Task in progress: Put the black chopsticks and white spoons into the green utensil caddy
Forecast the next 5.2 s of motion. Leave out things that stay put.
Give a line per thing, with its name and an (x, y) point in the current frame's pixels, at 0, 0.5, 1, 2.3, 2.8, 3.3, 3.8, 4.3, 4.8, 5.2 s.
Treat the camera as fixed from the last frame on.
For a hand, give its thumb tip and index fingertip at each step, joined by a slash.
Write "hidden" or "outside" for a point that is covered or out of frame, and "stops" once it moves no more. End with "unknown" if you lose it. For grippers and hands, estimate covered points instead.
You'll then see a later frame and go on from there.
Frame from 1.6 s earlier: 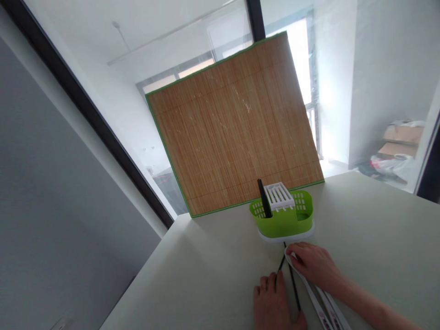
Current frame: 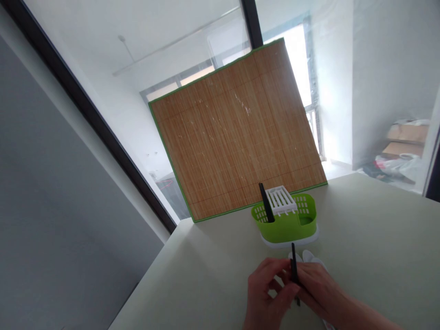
black chopstick: (294, 272) (295, 271) (282, 265) (263, 203) hidden hidden hidden hidden hidden hidden
black chopstick: (296, 272) (297, 271) (284, 265) (265, 203) hidden hidden hidden hidden hidden hidden
white spoon: (320, 311) (320, 311) (320, 311) (320, 311) (320, 311) (305, 279) (289, 259) (289, 260) (250, 194) (259, 207)
left hand: (296, 287)/(294, 267) (296, 273)/(299, 269) (280, 257)/(284, 249) (263, 198)/(262, 200) (257, 223)/(257, 220) (291, 256)/(291, 259) (281, 241)/(281, 240) (283, 253)/(285, 256) (245, 187)/(245, 189) (255, 205)/(255, 208)
right hand: (290, 287)/(287, 287) (288, 281)/(283, 285) (284, 282)/(287, 288) (294, 260)/(289, 263) (310, 241)/(306, 243) (299, 254)/(295, 251) (290, 271)/(287, 268) (287, 270)/(291, 276) (304, 245)/(299, 246) (306, 246)/(302, 248)

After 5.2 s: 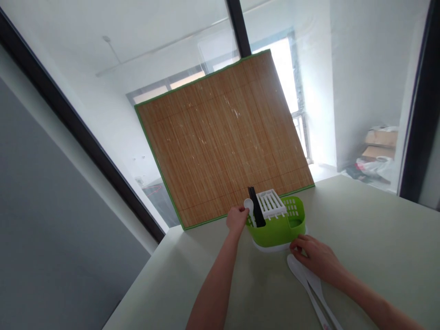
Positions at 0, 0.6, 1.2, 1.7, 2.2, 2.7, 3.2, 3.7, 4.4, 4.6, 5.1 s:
white spoon: (306, 285) (306, 286) (300, 278) (294, 279) (242, 208) (251, 213) stops
white spoon: (322, 296) (322, 296) (322, 296) (322, 296) (322, 296) (322, 296) (322, 296) (317, 294) (286, 273) stops
left hand: (247, 210)/(247, 213) (242, 211)/(238, 206) (278, 261)/(275, 252) (284, 264)/(284, 267) (230, 201)/(228, 206) (244, 207)/(243, 211) (247, 211)/(244, 214) (264, 244)/(265, 241) (288, 269)/(285, 262) (285, 266)/(284, 262) (282, 265)/(283, 272)
right hand: (297, 249)/(293, 252) (295, 257)/(293, 256) (292, 244)/(289, 244) (294, 258)/(287, 252) (302, 236)/(301, 239) (306, 241)/(305, 246) (302, 247)/(307, 255) (309, 268)/(311, 269) (292, 243)/(287, 240) (289, 251)/(281, 244) (289, 257)/(279, 248)

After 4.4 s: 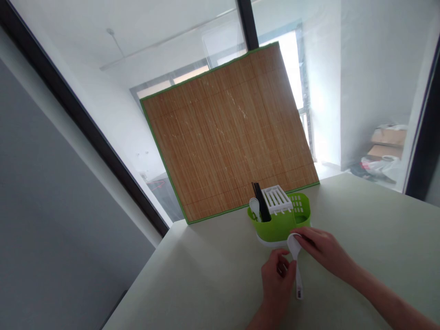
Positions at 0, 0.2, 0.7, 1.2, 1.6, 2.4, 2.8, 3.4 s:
white spoon: (297, 263) (293, 264) (292, 266) (247, 200) (255, 207) (257, 210) (257, 210) hidden
left hand: (293, 263)/(290, 256) (290, 259)/(289, 256) (287, 258)/(288, 265) (241, 198)/(240, 200) (250, 205)/(249, 210) (249, 203)/(249, 201) (268, 247)/(269, 251) (317, 327)/(307, 319)
right hand: (298, 237)/(292, 235) (295, 245)/(286, 238) (294, 251)/(284, 242) (298, 251)/(289, 242) (295, 254)/(286, 247) (294, 255)/(285, 251) (292, 257)/(286, 257) (293, 245)/(289, 236)

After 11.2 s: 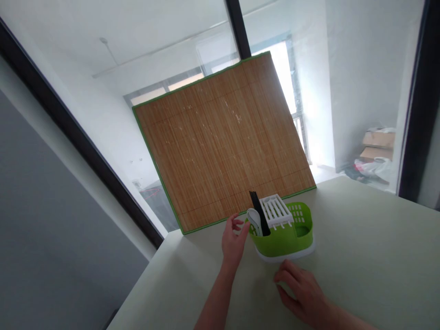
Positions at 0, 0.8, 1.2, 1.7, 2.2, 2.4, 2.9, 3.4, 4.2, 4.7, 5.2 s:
bunch of black chopsticks: (260, 214) (260, 214) (260, 214) (260, 214) (260, 214) (260, 214) (260, 214) (260, 214) (261, 215) (250, 209) (168, 245)
bunch of white spoons: (255, 222) (252, 218) (254, 221) (229, 215) (172, 285) (163, 302) (167, 306) (167, 317) outside stops
left hand: (247, 222)/(238, 216) (254, 216)/(254, 216) (254, 217)/(253, 217) (215, 202)/(219, 205) (177, 274)/(176, 277) (166, 295)/(165, 298) (169, 304)/(162, 308) (168, 291)/(148, 290) (261, 199)/(260, 202) (238, 192)/(243, 194) (169, 214)/(175, 219)
right hand: (284, 286)/(277, 284) (285, 286)/(277, 286) (284, 286)/(278, 289) (283, 289)/(278, 291) (283, 291)/(278, 294) (284, 290)/(279, 294) (286, 289)/(279, 291) (287, 292)/(279, 294) (286, 294)/(279, 295) (286, 296)/(280, 299) (286, 298)/(280, 302)

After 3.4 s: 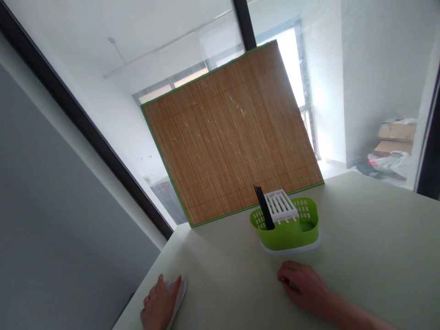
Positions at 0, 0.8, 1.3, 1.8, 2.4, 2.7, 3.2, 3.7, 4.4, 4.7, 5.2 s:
green utensil caddy: (285, 228) (285, 228) (285, 228) (285, 228) (285, 228) (285, 228) (285, 228) (285, 228) (274, 228) (219, 224) (180, 242)
bunch of black chopsticks: (265, 208) (265, 209) (254, 203) (178, 234) (143, 295) (152, 292) (150, 324) (134, 323) stops
bunch of white spoons: (178, 299) (161, 318) stops
left hand: (178, 277)/(161, 275) (266, 194)/(265, 197) (243, 187)/(248, 189) (177, 207)/(183, 212) (148, 284)/(151, 293) (156, 286)/(155, 295) (153, 285)/(150, 287) (260, 234)/(259, 224) (263, 230)/(255, 229) (209, 227)/(206, 228) (167, 245)/(163, 247)
right hand: (290, 283)/(282, 285) (289, 285)/(282, 286) (289, 287)/(282, 289) (289, 288)/(283, 292) (288, 288)/(284, 292) (289, 288)/(283, 293) (289, 288)/(283, 292) (288, 289)/(283, 294) (288, 289)/(286, 294) stops

